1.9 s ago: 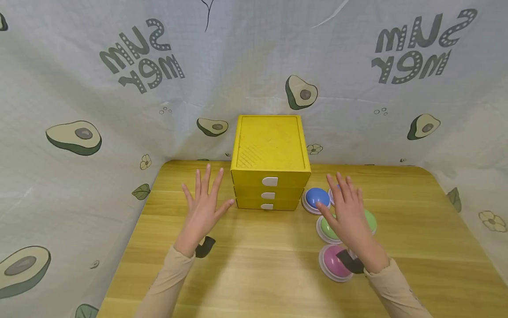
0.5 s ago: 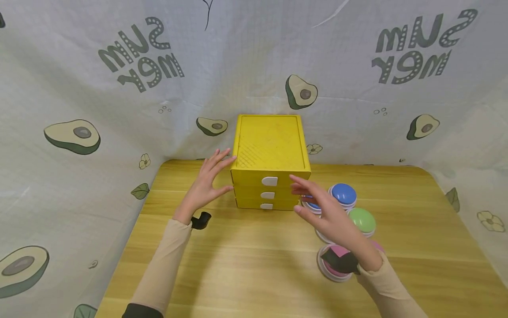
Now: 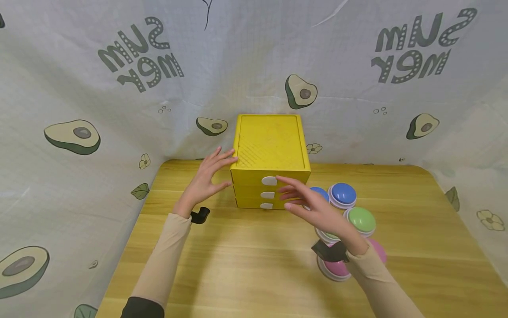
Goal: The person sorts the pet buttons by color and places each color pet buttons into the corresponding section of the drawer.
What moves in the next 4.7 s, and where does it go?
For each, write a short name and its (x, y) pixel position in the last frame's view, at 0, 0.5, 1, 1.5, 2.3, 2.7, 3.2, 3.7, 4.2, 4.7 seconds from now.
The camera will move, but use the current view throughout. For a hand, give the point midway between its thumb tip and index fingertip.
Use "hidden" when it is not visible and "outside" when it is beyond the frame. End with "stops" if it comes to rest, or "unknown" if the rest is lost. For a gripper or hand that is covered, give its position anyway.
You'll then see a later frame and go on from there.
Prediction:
yellow drawer with white handle: (271, 178) (271, 178) (271, 178) (270, 179) (271, 195) (271, 207) (271, 220) (271, 224) stops
right hand: (291, 194) (282, 192) (280, 187) (279, 187) (281, 206) (283, 219) (282, 235) (283, 238) (282, 241) (281, 243)

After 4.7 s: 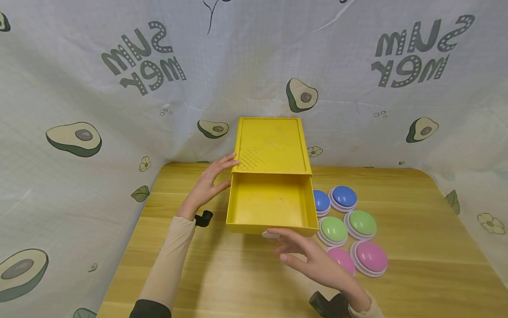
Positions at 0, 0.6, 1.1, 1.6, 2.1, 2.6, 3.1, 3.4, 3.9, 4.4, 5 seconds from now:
pink pet button: (341, 261) (341, 261) (341, 261) (341, 261) (341, 261) (341, 261) (341, 261) (337, 264) (338, 263) (341, 261) (351, 246)
right hand: (283, 245) (308, 241) (350, 233) (361, 242) (362, 256) (355, 263) (352, 265) (351, 265) (349, 265) (353, 262) (369, 248)

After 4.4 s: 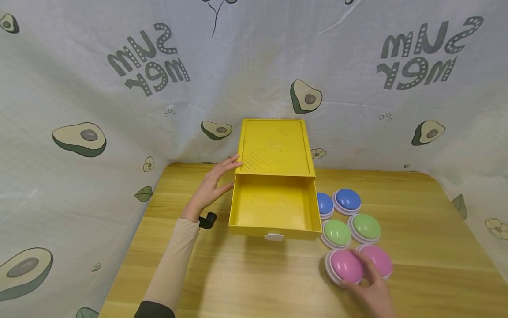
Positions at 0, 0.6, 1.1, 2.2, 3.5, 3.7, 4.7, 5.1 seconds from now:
pink pet button: (345, 267) (357, 253) (365, 241) (346, 214) (269, 201) (266, 201) (253, 205) (254, 212)
right hand: (357, 266) (373, 253) (381, 242) (362, 216) (278, 199) (273, 199) (260, 203) (261, 203)

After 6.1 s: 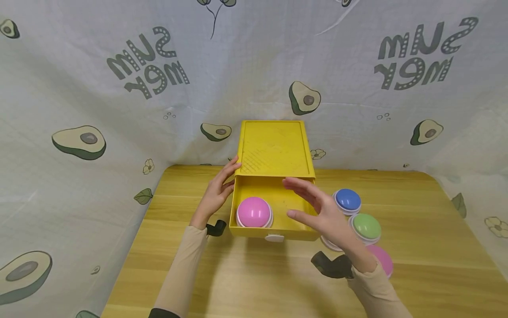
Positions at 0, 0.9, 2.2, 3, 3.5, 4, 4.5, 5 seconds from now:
right hand: (296, 198) (352, 209) (400, 239) (394, 254) (392, 258) (389, 258) (388, 258) (395, 248)

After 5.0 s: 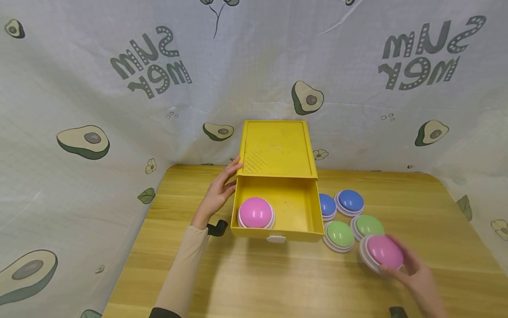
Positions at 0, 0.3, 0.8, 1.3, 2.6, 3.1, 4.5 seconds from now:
pink pet button: (382, 254) (385, 245) (373, 230) (354, 214) (300, 202) (296, 206) (296, 220)
right hand: (398, 250) (402, 241) (390, 227) (370, 213) (312, 199) (306, 203) (315, 205)

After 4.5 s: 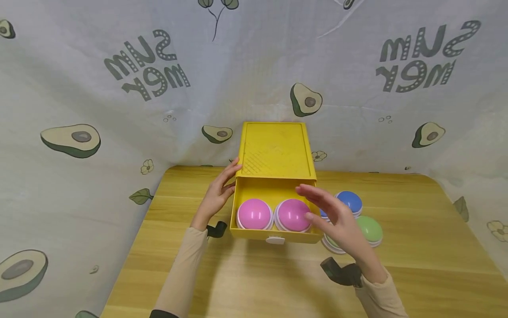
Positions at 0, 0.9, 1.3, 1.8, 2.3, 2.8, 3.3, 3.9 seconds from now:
yellow drawer with white handle: (275, 235) (275, 235) (275, 235) (275, 235) (277, 238) (278, 232) (276, 219) (278, 208)
right hand: (313, 204) (314, 241) (302, 265) (294, 264) (293, 257) (293, 248) (289, 233) (290, 220)

